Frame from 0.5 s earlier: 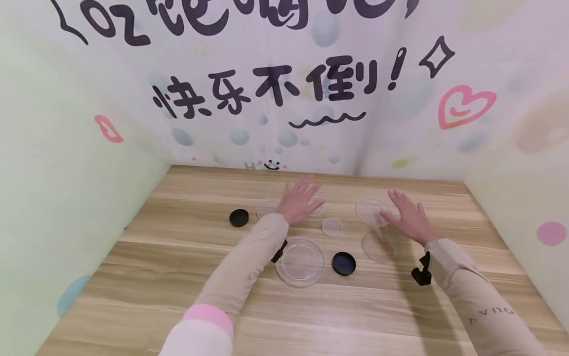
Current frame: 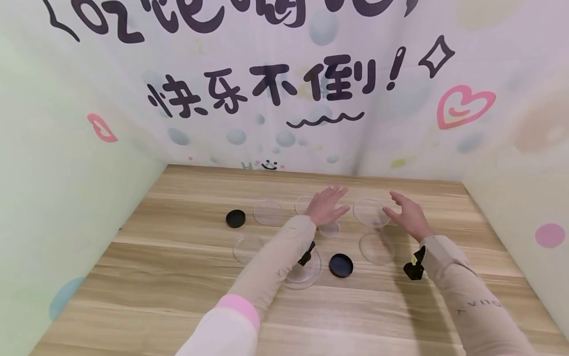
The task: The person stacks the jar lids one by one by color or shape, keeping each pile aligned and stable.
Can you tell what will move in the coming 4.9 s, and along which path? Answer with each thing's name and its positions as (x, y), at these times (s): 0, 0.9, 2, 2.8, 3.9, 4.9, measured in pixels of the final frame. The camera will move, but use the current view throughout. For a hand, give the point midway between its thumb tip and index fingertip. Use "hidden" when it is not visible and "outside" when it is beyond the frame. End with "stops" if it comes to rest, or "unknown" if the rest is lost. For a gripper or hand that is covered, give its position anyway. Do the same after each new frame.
large clear plastic lid: (372, 212) (371, 212) (371, 213) (358, 214) (356, 199) (324, 220)
left hand: (347, 197) (356, 208) (355, 209) (342, 208) (338, 194) (307, 208)
right hand: (386, 200) (385, 208) (386, 211) (374, 212) (372, 197) (340, 211)

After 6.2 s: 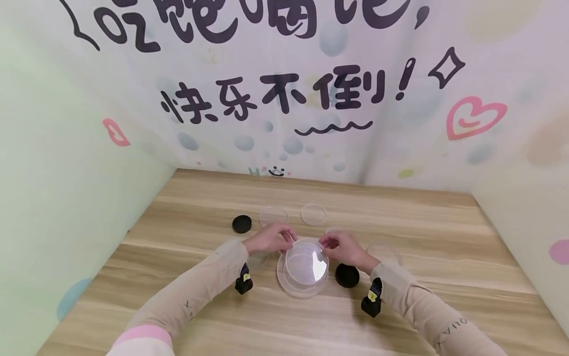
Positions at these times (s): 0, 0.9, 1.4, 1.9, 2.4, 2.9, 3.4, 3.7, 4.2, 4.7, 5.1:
left hand: (293, 244) (293, 251) (294, 252) (294, 251) (293, 251) (294, 251) (292, 244) (288, 239) (272, 230) (260, 221) (259, 214)
right hand: (320, 248) (316, 252) (318, 252) (318, 253) (318, 252) (319, 253) (319, 251) (320, 249) (320, 244) (323, 233) (316, 225)

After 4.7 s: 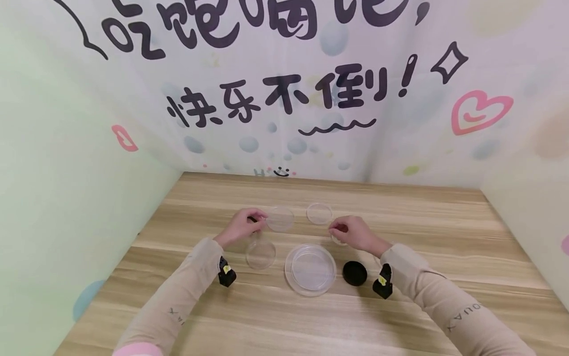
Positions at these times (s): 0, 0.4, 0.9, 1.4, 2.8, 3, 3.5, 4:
medium clear plastic lid: (280, 219) (280, 219) (280, 219) (280, 219) (280, 221) (281, 222) (279, 227) (285, 230)
left hand: (266, 220) (264, 214) (267, 209) (270, 203) (269, 214) (270, 216) (270, 218) (274, 222)
right hand: (329, 231) (321, 224) (308, 214) (292, 208) (292, 218) (293, 221) (293, 224) (299, 228)

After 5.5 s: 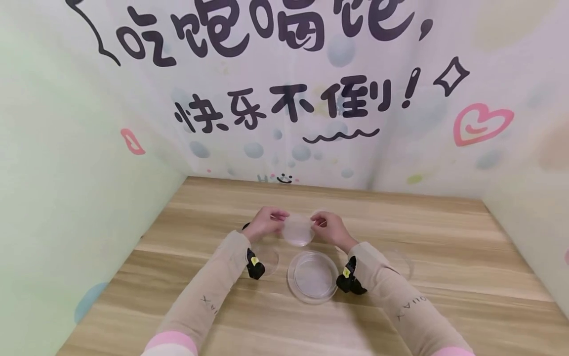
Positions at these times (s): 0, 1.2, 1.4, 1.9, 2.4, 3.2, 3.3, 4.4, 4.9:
medium clear plastic lid: (298, 229) (315, 261) (315, 263) (316, 271) (317, 274) stops
left hand: (285, 221) (302, 247) (302, 250) (304, 256) (303, 261) (304, 253) (307, 250) (360, 243) (383, 247)
right hand: (308, 222) (325, 247) (323, 249) (325, 256) (326, 261) (329, 255) (334, 250) (391, 232) (404, 237)

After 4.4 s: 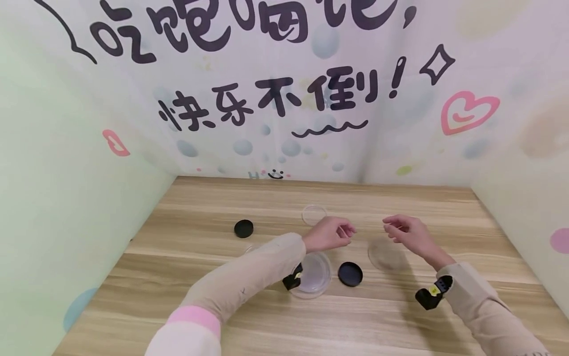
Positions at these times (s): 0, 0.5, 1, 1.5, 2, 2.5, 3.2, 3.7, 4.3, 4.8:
medium clear plastic lid: (387, 254) (387, 254) (387, 254) (388, 256) (387, 255) (385, 248) (373, 235) (354, 231) (333, 232) (319, 239)
left hand: (351, 237) (374, 240) (375, 239) (372, 242) (372, 244) (372, 235) (360, 224) (343, 219) (321, 219) (308, 227)
right hand: (382, 224) (395, 229) (398, 246) (397, 248) (396, 248) (398, 238) (385, 226) (366, 223) (345, 224) (331, 232)

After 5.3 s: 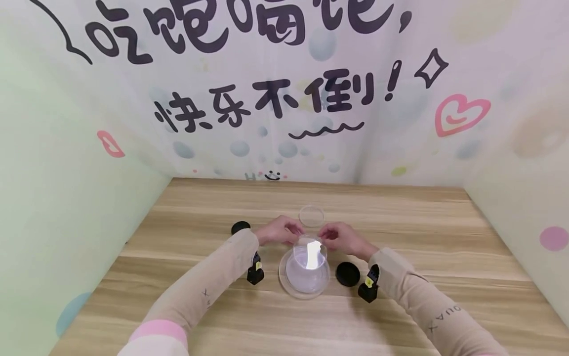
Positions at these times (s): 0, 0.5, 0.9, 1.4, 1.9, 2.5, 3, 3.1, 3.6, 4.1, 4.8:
medium clear plastic lid: (310, 253) (308, 263) (306, 267) stops
left hand: (300, 237) (298, 247) (297, 251) (296, 253) (296, 250) (290, 237) (287, 224) (289, 221) (297, 211) (300, 210) (294, 215)
right hand: (319, 240) (317, 249) (316, 254) (314, 255) (315, 254) (319, 245) (319, 226) (321, 220) (321, 209) (320, 208) (314, 215)

